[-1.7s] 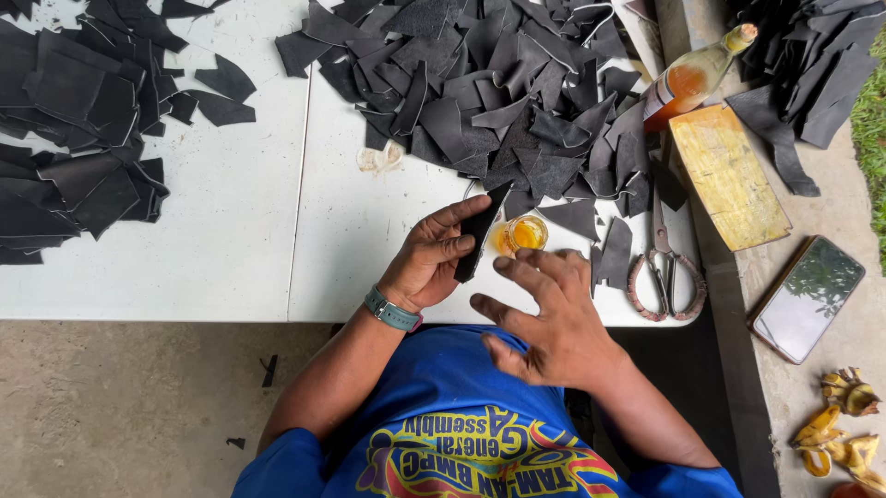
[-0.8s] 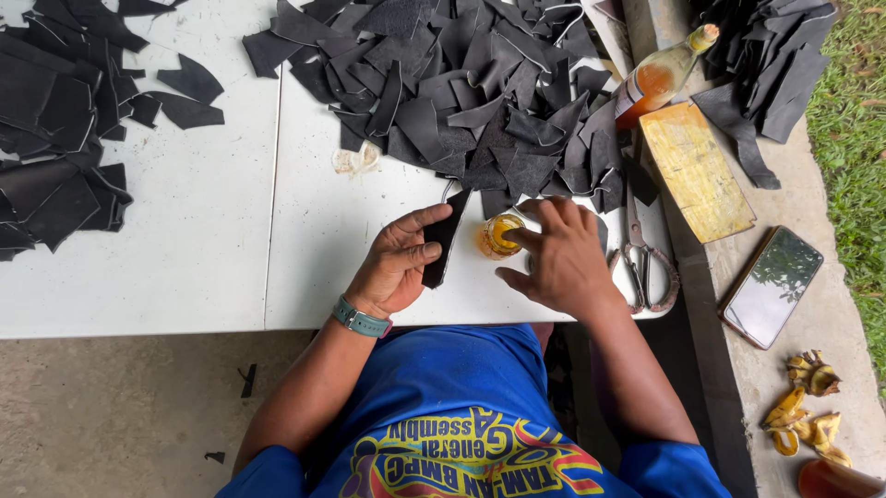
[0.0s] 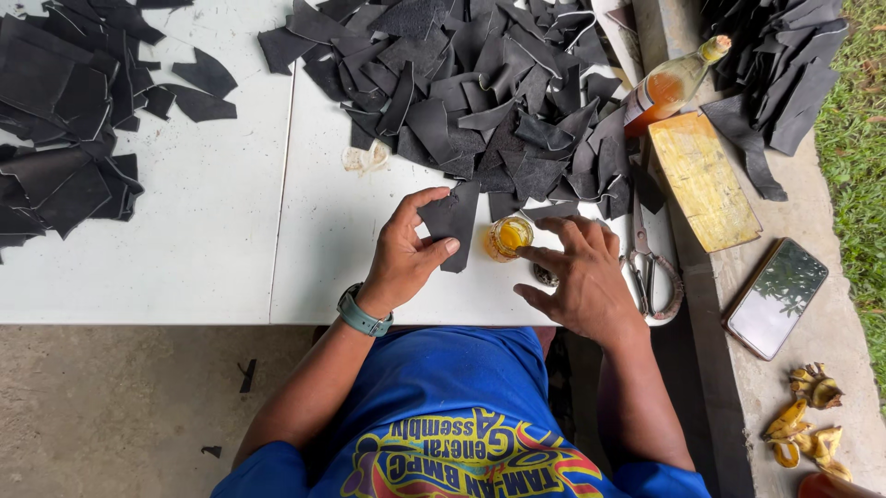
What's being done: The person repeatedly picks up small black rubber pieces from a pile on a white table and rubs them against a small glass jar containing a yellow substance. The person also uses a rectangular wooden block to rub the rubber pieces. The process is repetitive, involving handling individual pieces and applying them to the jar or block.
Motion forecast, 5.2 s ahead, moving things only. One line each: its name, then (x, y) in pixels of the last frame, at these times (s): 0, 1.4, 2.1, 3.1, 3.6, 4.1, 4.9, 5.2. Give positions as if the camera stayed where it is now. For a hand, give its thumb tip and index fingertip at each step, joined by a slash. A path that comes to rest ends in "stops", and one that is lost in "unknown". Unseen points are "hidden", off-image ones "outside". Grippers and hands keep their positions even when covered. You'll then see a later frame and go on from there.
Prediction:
black rubber piece, flared with a notched end: (451, 223) (463, 236) (442, 229) (336, 238) stops
black rubber piece, tapered: (429, 130) (429, 130) (429, 130) (429, 130) (429, 130) (412, 158) (468, 235) (480, 250)
left hand: (455, 241)/(447, 190) (452, 250)/(465, 209) (455, 246)/(432, 171) (287, 217)/(337, 217) (424, 125)/(424, 99) (422, 181)/(418, 161) (458, 245)/(473, 194) (464, 260)/(485, 208)
right hand: (521, 291)/(522, 256) (481, 323)/(467, 277) (490, 307)/(495, 256) (543, 266)/(556, 231) (526, 257)/(530, 237) (504, 276)/(516, 242) (543, 306)/(530, 238) (521, 289)/(520, 212)

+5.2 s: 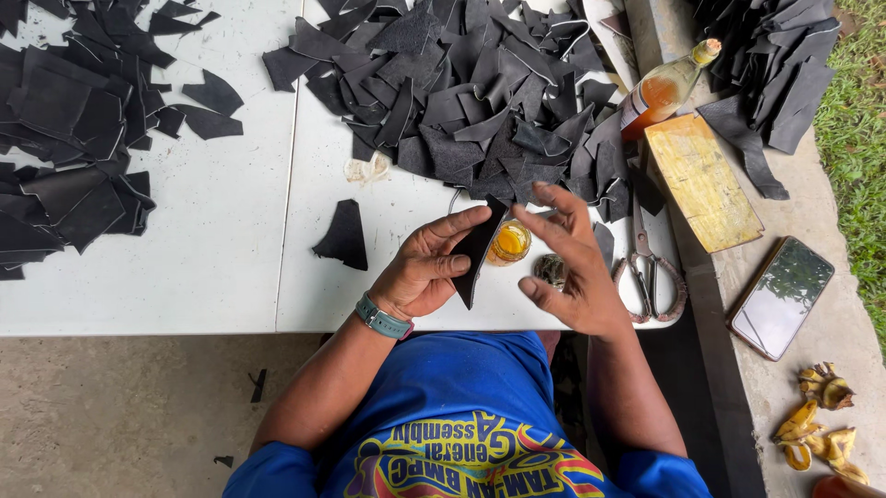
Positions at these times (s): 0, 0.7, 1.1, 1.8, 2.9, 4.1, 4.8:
black rubber piece, tapered: (475, 250) (468, 249) (460, 244) (459, 253) (343, 205) (359, 277) (359, 277)
black rubber piece, triangular: (451, 156) (451, 156) (451, 156) (451, 156) (451, 156) (451, 156) (414, 163)
left hand: (465, 264)/(485, 213) (465, 258)/(483, 210) (461, 251)/(477, 205) (464, 258)/(480, 212) (351, 206)/(340, 178) (435, 182)/(452, 147) (396, 169)/(402, 177)
right hand: (521, 290)/(518, 215) (498, 322)/(490, 253) (491, 343)/(473, 299) (484, 323)/(478, 278) (541, 295)/(562, 242) (545, 273)/(570, 221) (511, 268)/(513, 239)

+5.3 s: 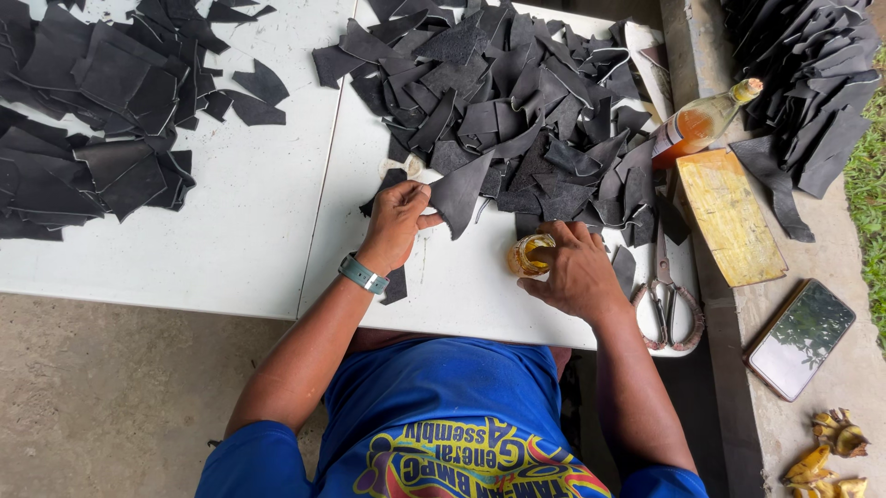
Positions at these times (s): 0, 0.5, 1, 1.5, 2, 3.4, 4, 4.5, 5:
black rubber piece, triangular: (460, 192) (466, 191) (499, 203) (596, 227) (590, 226) (611, 261) (613, 258) (624, 261) (635, 256)
yellowish rectangular wooden block: (730, 217) (730, 217) (721, 220) (602, 216) (590, 217) (601, 242) (599, 242) (607, 249) (607, 251)
left hand: (429, 190)/(433, 202) (438, 203)/(437, 181) (456, 216)/(456, 197) (537, 229)/(532, 221) (532, 223)/(522, 231) (535, 244)/(547, 243) (546, 264)/(551, 240) (540, 259)/(549, 250) (525, 239)/(546, 247)
right hand: (525, 284)/(531, 259) (568, 302)/(573, 274) (714, 249)/(796, 207) (652, 231)/(703, 186) (638, 229)/(681, 188) (601, 238)/(675, 145) (599, 239)/(653, 157) (608, 241)/(664, 150) (607, 243)/(659, 155)

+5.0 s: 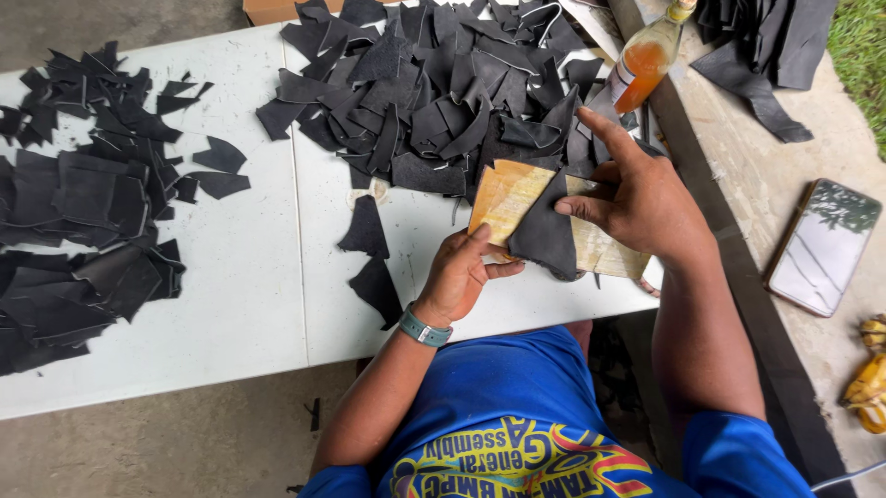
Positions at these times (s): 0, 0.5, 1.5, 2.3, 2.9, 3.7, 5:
black rubber piece, triangular: (545, 231) (538, 228) (516, 211) (447, 238) (447, 246) (452, 240) (453, 253)
yellowish rectangular wooden block: (558, 221) (553, 216) (559, 209) (693, 177) stops
left hand: (483, 229)/(508, 230) (495, 240)/(509, 241) (502, 232)/(493, 241) (449, 262)/(437, 224) (459, 265)/(423, 214) (449, 266)/(453, 226) (439, 273)/(454, 228)
right hand: (559, 212)/(585, 109) (551, 210)/(585, 108) (579, 200)/(633, 136) (508, 274)/(509, 235) (493, 281)/(494, 242) (516, 288)/(515, 250) (503, 285)/(482, 213)

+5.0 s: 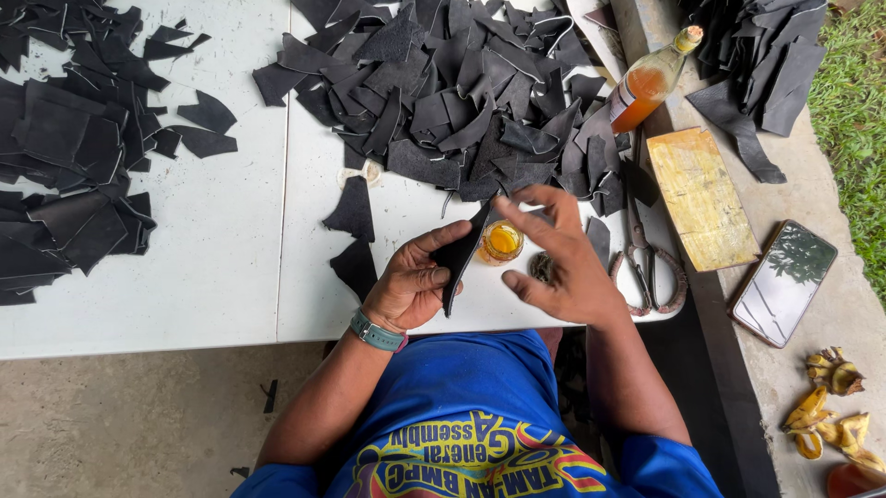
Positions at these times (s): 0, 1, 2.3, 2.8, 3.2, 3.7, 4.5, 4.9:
black rubber piece, triangular: (461, 252) (454, 239) (461, 254) (456, 252) (457, 262) (355, 278) stops
left hand: (445, 270)/(464, 227) (445, 259)/(458, 215) (446, 275)/(467, 232) (446, 270)/(463, 227) (446, 277)/(464, 234) (336, 282)/(339, 289) (387, 149)/(376, 136) (432, 169)/(427, 151)
right hand: (511, 289)/(499, 215) (476, 344)/(455, 310) (492, 294)/(480, 252) (476, 350)/(458, 307) (491, 284)/(485, 234) (551, 269)/(571, 217) (507, 278)/(509, 248) (504, 278)/(508, 249)

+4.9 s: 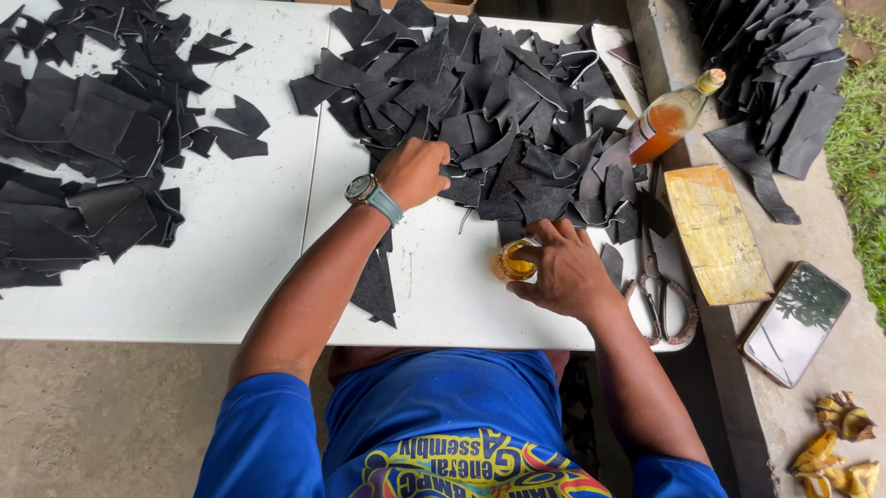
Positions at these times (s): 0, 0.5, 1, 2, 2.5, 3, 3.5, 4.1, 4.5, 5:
black rubber piece, oblong with a curved notch: (461, 188) (461, 188) (459, 180) (305, 203) (275, 205) (268, 234) stops
black rubber piece, angular with a pointed tip: hidden hidden hidden hidden hidden hidden (448, 210) (440, 231) (448, 237) (463, 251)
left hand: (447, 178)/(443, 161) (447, 186)/(443, 181) (441, 199)/(443, 166) (318, 201)/(316, 165) (299, 206)/(267, 176) (396, 207)/(388, 189) (451, 222)/(441, 182) (422, 225)/(413, 182) (447, 247)/(454, 218) (454, 263)/(467, 226)
right hand: (512, 288)/(517, 260) (515, 295)/(521, 261) (533, 308)/(534, 279) (571, 196)/(593, 138) (555, 213)/(565, 139) (569, 213)/(605, 138) (517, 270)/(522, 211) (500, 294)/(509, 255) (520, 305)/(526, 267) (528, 314)/(528, 248)

